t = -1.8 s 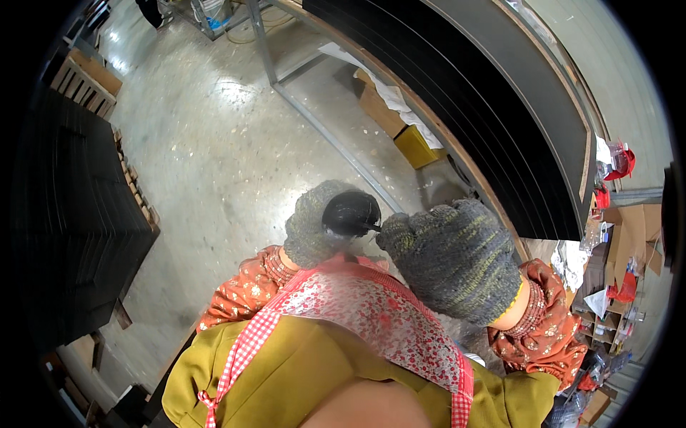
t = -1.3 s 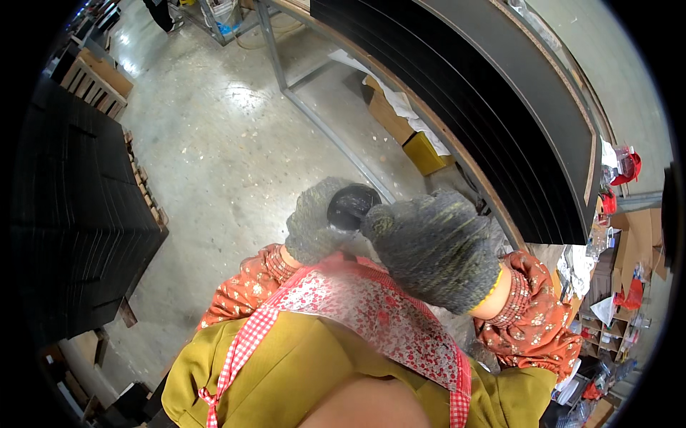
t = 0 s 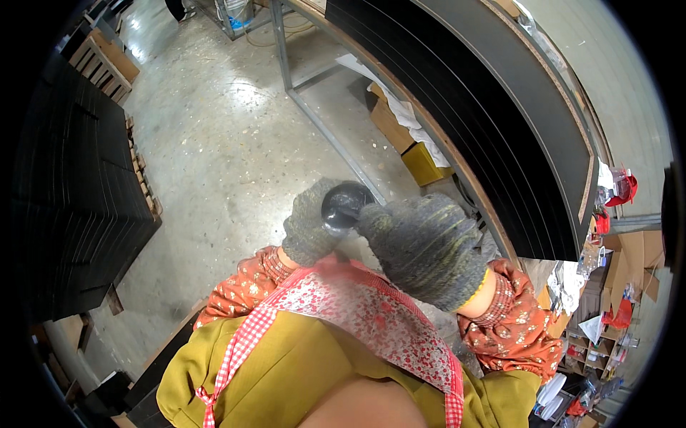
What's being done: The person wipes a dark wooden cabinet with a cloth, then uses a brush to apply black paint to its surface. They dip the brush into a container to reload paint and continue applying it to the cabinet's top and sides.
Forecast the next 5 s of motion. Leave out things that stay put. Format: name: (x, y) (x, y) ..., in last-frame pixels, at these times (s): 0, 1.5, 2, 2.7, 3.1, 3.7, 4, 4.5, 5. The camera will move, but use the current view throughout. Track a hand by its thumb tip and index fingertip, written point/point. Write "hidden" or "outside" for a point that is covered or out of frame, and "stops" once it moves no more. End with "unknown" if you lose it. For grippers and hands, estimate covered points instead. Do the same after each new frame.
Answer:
small plastic cup of black paint: (346, 209) (351, 209) (355, 207) (354, 207) (352, 210) (355, 211) (348, 209) (360, 215) (356, 213)
flat paint-coated applicator blade: hidden (374, 228) (377, 227) (382, 225) (380, 231) (367, 233) (362, 234) hidden hidden
left hand: (361, 219)/(351, 188) (362, 222)/(356, 191) (365, 228)/(357, 185) (367, 230)/(357, 188) (362, 228)/(352, 189) (367, 225)/(358, 192) (365, 226)/(350, 190) (372, 231)/(363, 200) (369, 228)/(363, 199)
right hand: (367, 249)/(378, 231) (387, 248)/(392, 237) (376, 257)/(384, 238) (401, 253)/(390, 235) (403, 262)/(397, 245) (365, 259)/(363, 248) (377, 266)/(380, 252) (376, 259)/(373, 251) (365, 260)/(362, 250)

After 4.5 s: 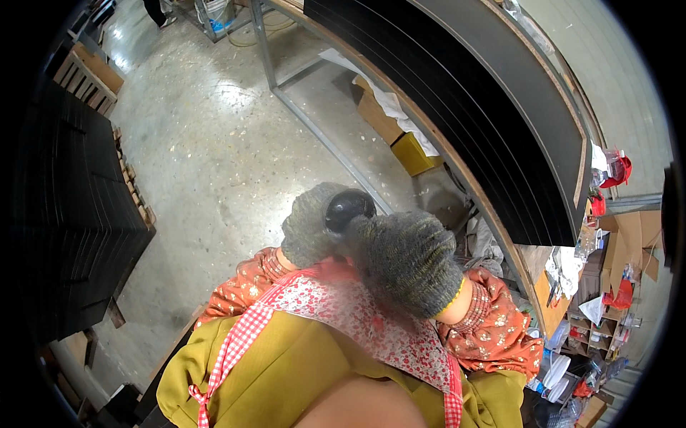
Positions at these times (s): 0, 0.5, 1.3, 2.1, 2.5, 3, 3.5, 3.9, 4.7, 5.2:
flat paint-coated applicator blade: hidden hidden hidden (363, 230) (365, 239) (368, 234) (370, 228) (375, 216) (376, 209) (378, 219)
left hand: (363, 227)/(352, 196) (360, 224)/(352, 195) (349, 222)/(341, 197) (348, 224)/(343, 198) (355, 229)/(349, 198) (363, 230)/(356, 201) (363, 223)/(360, 198) (359, 227)/(354, 193) (354, 234)/(354, 211) (338, 219)/(342, 203)
right hand: (368, 255)/(365, 248) (357, 257)/(353, 247) (361, 260)/(360, 245) (373, 253)/(377, 243) (382, 259)/(385, 247) (369, 263)/(365, 249) (389, 246)/(385, 235) (402, 239)/(391, 224) (417, 221)/(404, 211) (402, 233)/(401, 227)

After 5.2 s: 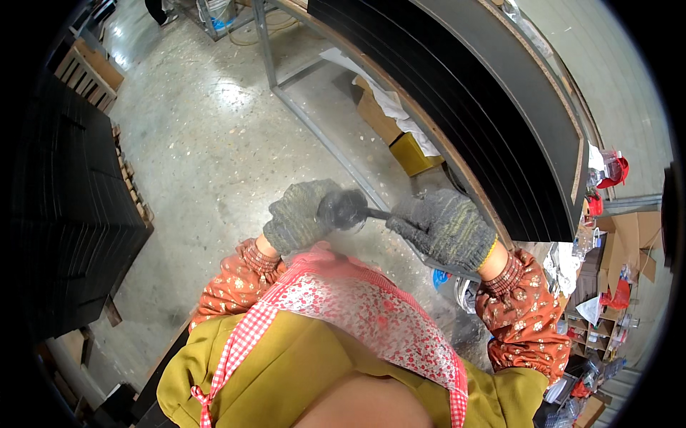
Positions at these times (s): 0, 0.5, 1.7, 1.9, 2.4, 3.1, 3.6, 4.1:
flat paint-coated applicator blade: (379, 215) (379, 214) (365, 221) (364, 219) (359, 206) (364, 223) hidden hidden
left hand: (339, 215)/(343, 199) (340, 212)/(343, 192) (350, 218)/(349, 188) (351, 228)/(350, 187) (355, 231)/(351, 190) (350, 232)/(349, 192) (360, 243)/(355, 193) (367, 239)/(363, 191)
right hand: (403, 229)/(402, 222) (394, 228)/(399, 225) (369, 242)/(381, 232) (368, 244)/(375, 234) (372, 242)/(379, 224) (363, 245)/(375, 224) (366, 254)/(380, 234) (380, 251)/(376, 241)

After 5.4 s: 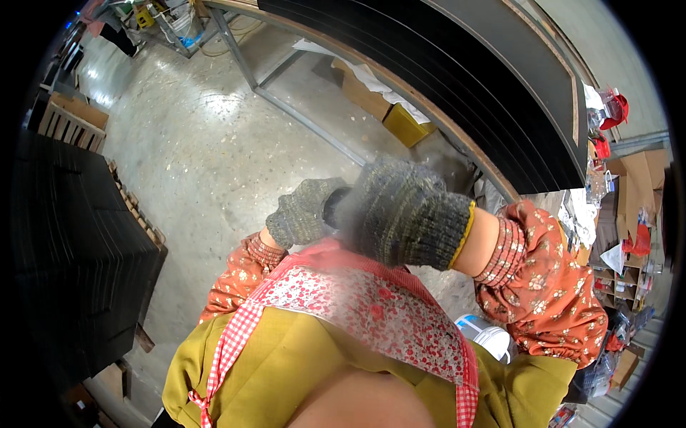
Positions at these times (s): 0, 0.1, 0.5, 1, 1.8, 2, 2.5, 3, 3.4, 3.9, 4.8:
small plastic cup of black paint: (336, 208) (334, 210) (332, 210) (332, 210) (340, 197) (327, 199) (321, 205) (319, 209) (314, 194) (323, 197) (457, 216)
flat paint-coated applicator blade: hidden hidden hidden hidden hidden hidden hidden hidden (332, 206) (394, 218) (491, 237)
left hand: (346, 232)/(345, 188) (345, 233)/(343, 190) (346, 236)/(346, 190) (345, 235)/(344, 194) (343, 216)/(349, 186) (330, 216)/(335, 189) (329, 222)/(331, 191) (331, 224)/(325, 192) (324, 210)/(311, 178) (332, 214)/(325, 181) (454, 242)/(468, 208)
right hand: (351, 230)/(356, 215) (355, 224)/(360, 211) (354, 227)/(356, 213) (357, 223)/(354, 212) (374, 220)/(369, 207) (355, 225)/(354, 216) (357, 230)/(352, 220) (364, 214)/(361, 206) (352, 229)/(354, 216) (356, 212)/(363, 212) (498, 263)/(499, 243)

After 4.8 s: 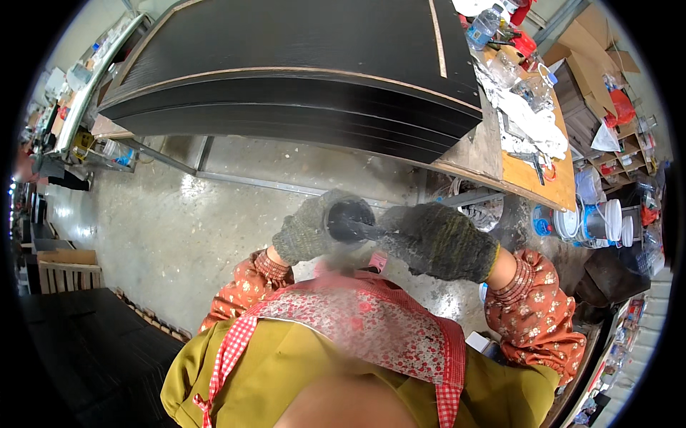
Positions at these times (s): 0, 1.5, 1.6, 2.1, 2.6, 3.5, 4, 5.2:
small plastic cup of black paint: (348, 220) (443, 204) (452, 205) (454, 198) (437, 183) (388, 168) (325, 116) (356, 19)
flat paint-coated applicator blade: (371, 231) (489, 197) (493, 203) (490, 191) (488, 194) (439, 152) (516, 119) (492, 146)
left hand: (358, 246)/(358, 206) (450, 226)/(451, 193) (457, 226)/(457, 194) (465, 224)/(458, 190) (449, 211)/(449, 176) (406, 192)/(396, 153) (361, 126)/(361, 100) (392, 48)/(389, 31)
right hand: (393, 254)/(388, 231) (517, 215)/(508, 196) (518, 216)/(509, 195) (521, 206)/(511, 189) (520, 192)/(506, 169) (474, 152)/(458, 151) (528, 140)/(518, 145) (511, 154)/(506, 159)

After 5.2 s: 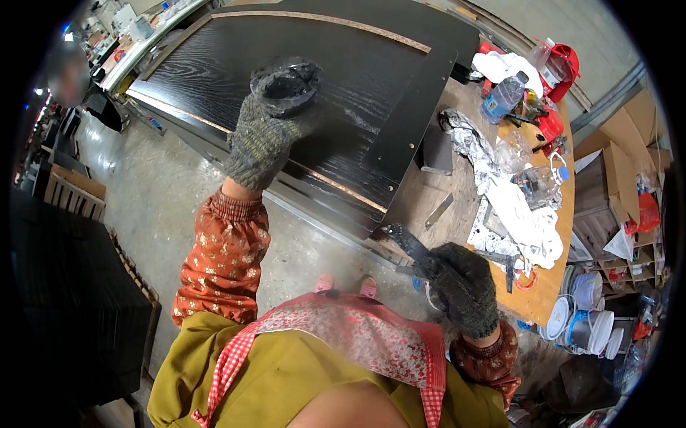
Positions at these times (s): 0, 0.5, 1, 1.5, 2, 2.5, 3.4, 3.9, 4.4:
small plastic cup of black paint: (286, 88) (281, 89) (280, 91) (277, 95) (274, 96) (236, 93) (186, 86) (184, 84) (190, 72)
flat paint-coated applicator blade: (412, 246) (430, 215) (421, 204) (448, 185) (479, 138) (484, 134) (412, 202) (404, 187) (430, 197)
left hand: (320, 120)/(321, 101) (314, 116)/(315, 95) (313, 117)/(312, 97) (316, 127)/(304, 94) (310, 118)/(292, 81) (260, 107)/(244, 78) (198, 94)/(193, 75) (198, 91)/(192, 72) (206, 75)/(197, 58)
right hand: (430, 262)/(425, 265) (447, 239)/(438, 240) (444, 227)/(433, 228) (463, 212)/(451, 211) (490, 168)/(476, 167) (490, 171)/(484, 156) (413, 230)/(409, 240) (407, 213)/(411, 220) (432, 234)/(432, 212)

